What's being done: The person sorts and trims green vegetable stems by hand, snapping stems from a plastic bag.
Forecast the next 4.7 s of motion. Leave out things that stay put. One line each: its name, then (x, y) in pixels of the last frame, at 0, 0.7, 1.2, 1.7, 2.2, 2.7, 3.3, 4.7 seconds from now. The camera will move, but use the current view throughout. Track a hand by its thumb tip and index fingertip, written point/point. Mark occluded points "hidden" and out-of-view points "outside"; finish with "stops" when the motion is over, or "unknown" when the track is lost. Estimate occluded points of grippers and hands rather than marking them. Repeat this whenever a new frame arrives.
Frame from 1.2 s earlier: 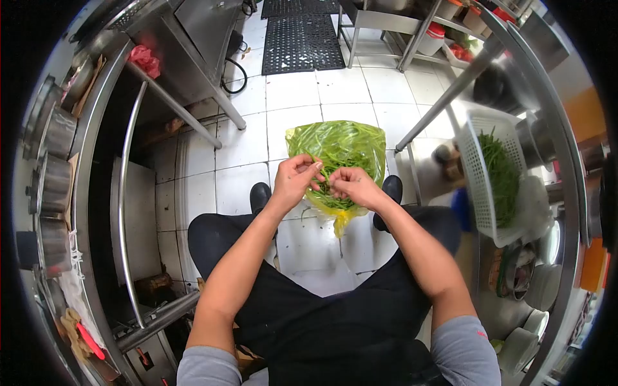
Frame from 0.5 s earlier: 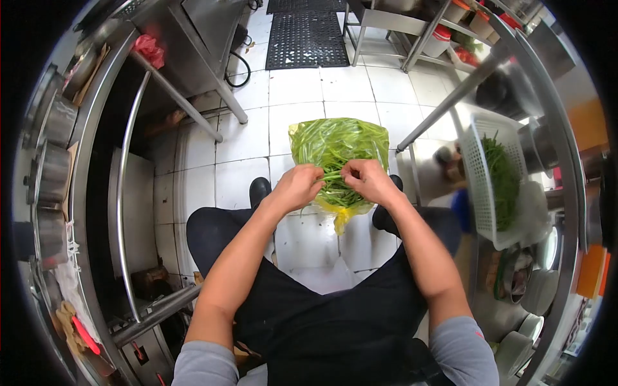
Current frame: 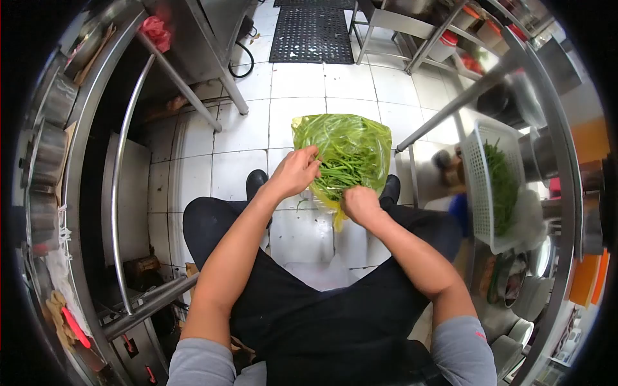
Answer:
handful of green stems: (323, 170) (342, 176) (332, 166) (332, 162) (322, 162) (318, 163) (336, 171) (337, 163)
left hand: (316, 162)/(314, 163) (336, 179)/(331, 176) (325, 147)/(329, 156) (326, 148)/(330, 157) (316, 143)/(318, 154) (318, 151)/(314, 161) (343, 169)/(343, 172) (335, 171)/(329, 178)
right hand: (347, 201)/(350, 202) (354, 181)/(357, 181) (347, 178)/(344, 173) (347, 173)/(347, 174) (340, 198)/(342, 197) (341, 195)/(346, 192) (344, 178)/(343, 182) (355, 166)/(352, 163)

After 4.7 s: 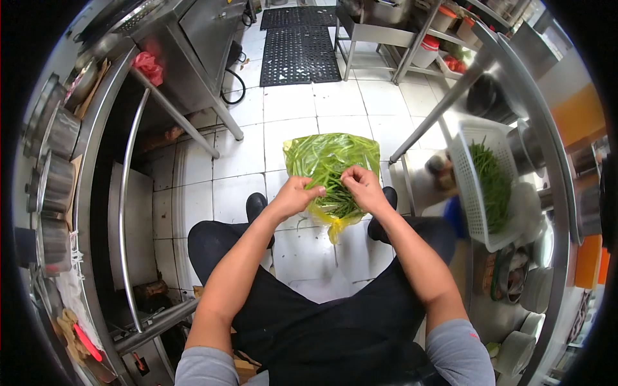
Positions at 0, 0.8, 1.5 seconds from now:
handful of green stems: (325, 181) (319, 178) (312, 181)
left hand: (324, 189)/(320, 197) (311, 168)/(314, 173) (314, 175)/(312, 178)
right hand: (343, 183)/(341, 180) (344, 184)/(343, 184) (340, 206)/(340, 202)

